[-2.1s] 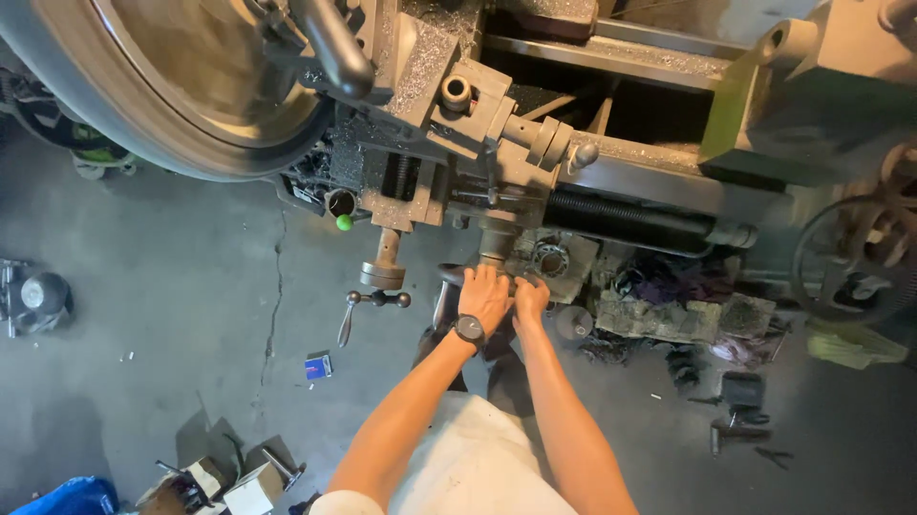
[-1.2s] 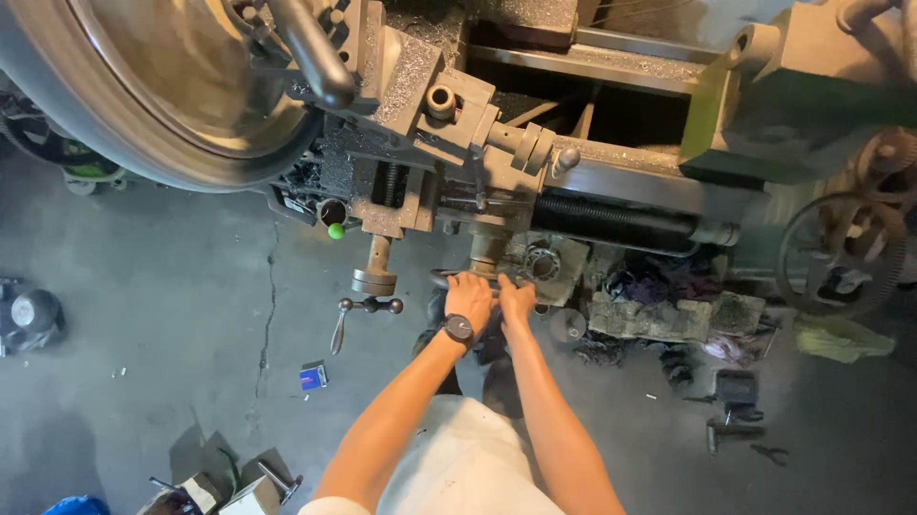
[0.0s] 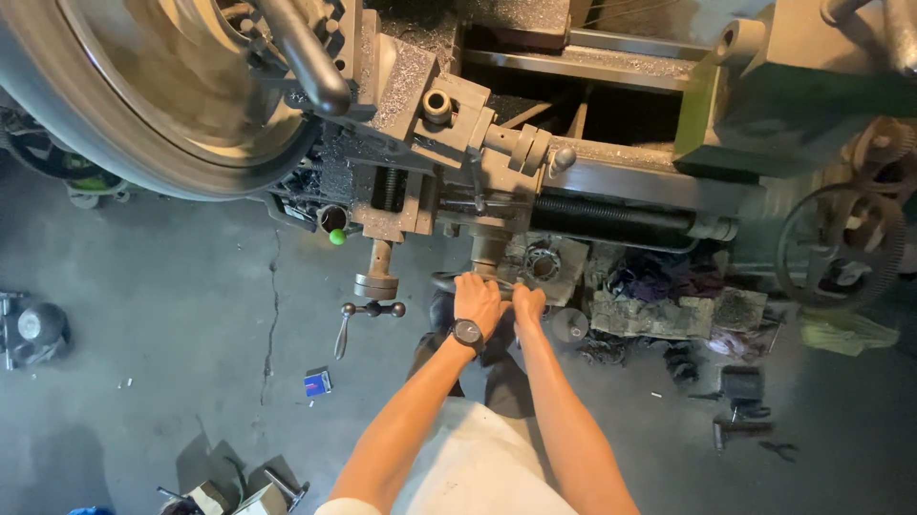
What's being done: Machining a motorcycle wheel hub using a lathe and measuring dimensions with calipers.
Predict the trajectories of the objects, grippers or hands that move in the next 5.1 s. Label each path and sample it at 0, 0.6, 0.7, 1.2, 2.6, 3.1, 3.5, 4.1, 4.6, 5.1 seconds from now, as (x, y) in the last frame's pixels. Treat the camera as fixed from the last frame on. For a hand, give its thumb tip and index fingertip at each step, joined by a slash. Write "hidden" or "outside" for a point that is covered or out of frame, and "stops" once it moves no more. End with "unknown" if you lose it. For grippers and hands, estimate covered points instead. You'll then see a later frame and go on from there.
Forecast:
left hand: (508, 304)/(484, 289) (484, 297)/(466, 284) (489, 297)/(470, 284) (500, 303)/(484, 288) (475, 297)/(465, 280) (487, 298)/(471, 287) (503, 303)/(487, 290) (485, 301)/(479, 280) (491, 299)/(475, 285) (509, 303)/(489, 287)

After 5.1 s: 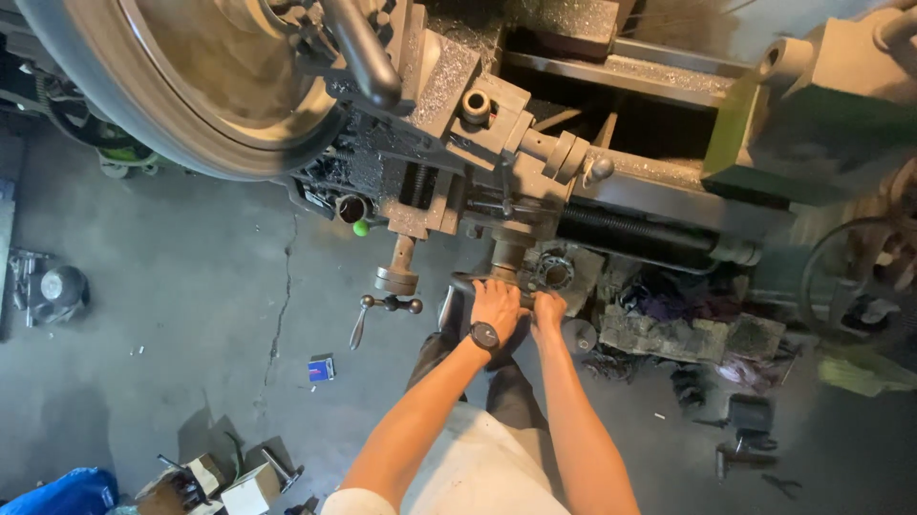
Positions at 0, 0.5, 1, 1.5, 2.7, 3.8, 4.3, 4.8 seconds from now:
left hand: (527, 310)/(509, 293) (465, 310)/(455, 288) (399, 315)/(365, 310) (398, 313)/(368, 312) (494, 291)/(444, 286) (468, 285)/(448, 285) (487, 309)/(475, 291) (512, 314)/(490, 299)
right hand: (535, 292)/(536, 288) (547, 292)/(545, 292) (547, 287)/(537, 292) (539, 302)/(539, 295) (493, 311)/(513, 306) (480, 294)/(502, 297) (533, 299)/(535, 298) (488, 326)/(488, 322)

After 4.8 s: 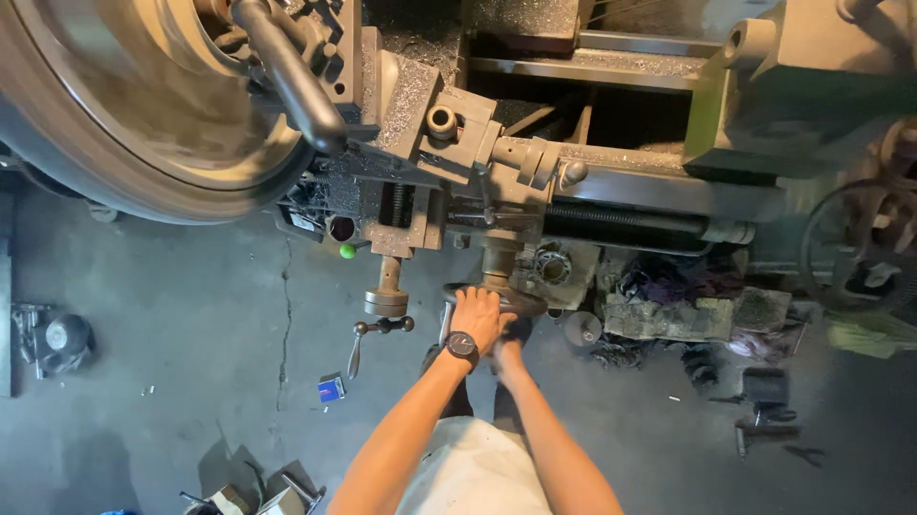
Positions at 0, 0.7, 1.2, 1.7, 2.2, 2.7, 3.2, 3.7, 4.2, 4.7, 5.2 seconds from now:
lathe carriage handwheel: (494, 298) (507, 296) (518, 292) (528, 300) (525, 306) (505, 295) stops
steel vernier caliper: hidden hidden hidden hidden hidden outside outside outside outside (279, 222) (443, 234)
left hand: (515, 316)/(492, 303) (491, 325)/(488, 305) (496, 341)/(498, 324) (504, 341)/(505, 323) (467, 355)/(470, 338) (160, 195)/(179, 192) outside/(27, 250) outside outside (248, 346)/(227, 341) (359, 394)/(335, 349)
right hand: (494, 328)/(494, 323) (527, 330)/(529, 329) (510, 353)/(504, 356) (524, 359)/(520, 354) (499, 327)/(506, 329) unknown

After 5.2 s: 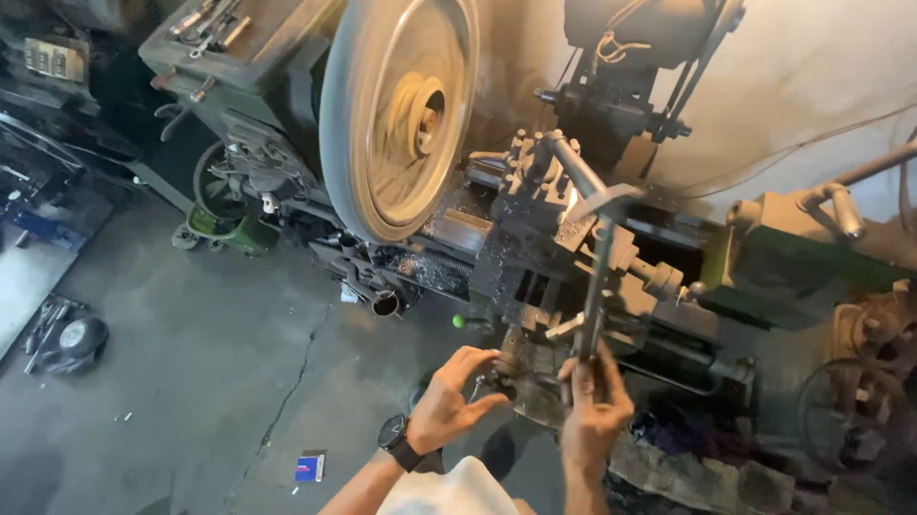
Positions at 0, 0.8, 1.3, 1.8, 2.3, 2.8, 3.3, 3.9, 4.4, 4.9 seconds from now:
steel vernier caliper: (596, 293) (539, 360) (485, 316) (532, 177) (530, 90) (515, 82) (522, 86) (500, 97) (492, 103) (486, 114)
left hand: (503, 401)/(498, 356) (461, 361)/(462, 343) (400, 332)/(404, 326) (431, 298)/(434, 294) (458, 236)/(460, 234) (465, 225)/(466, 224) (464, 221)/(468, 223) (438, 180)/(449, 181) (434, 159)/(451, 157) (434, 172)/(446, 172)
right hand: (578, 365)/(579, 342) (537, 394)/(554, 374) (486, 343)/(505, 327) (538, 175)/(527, 134) (528, 93)/(497, 81) (515, 85)/(485, 75) (511, 87)/(498, 77) (500, 95)/(483, 82) (500, 116)/(486, 110) (484, 103)/(466, 94)

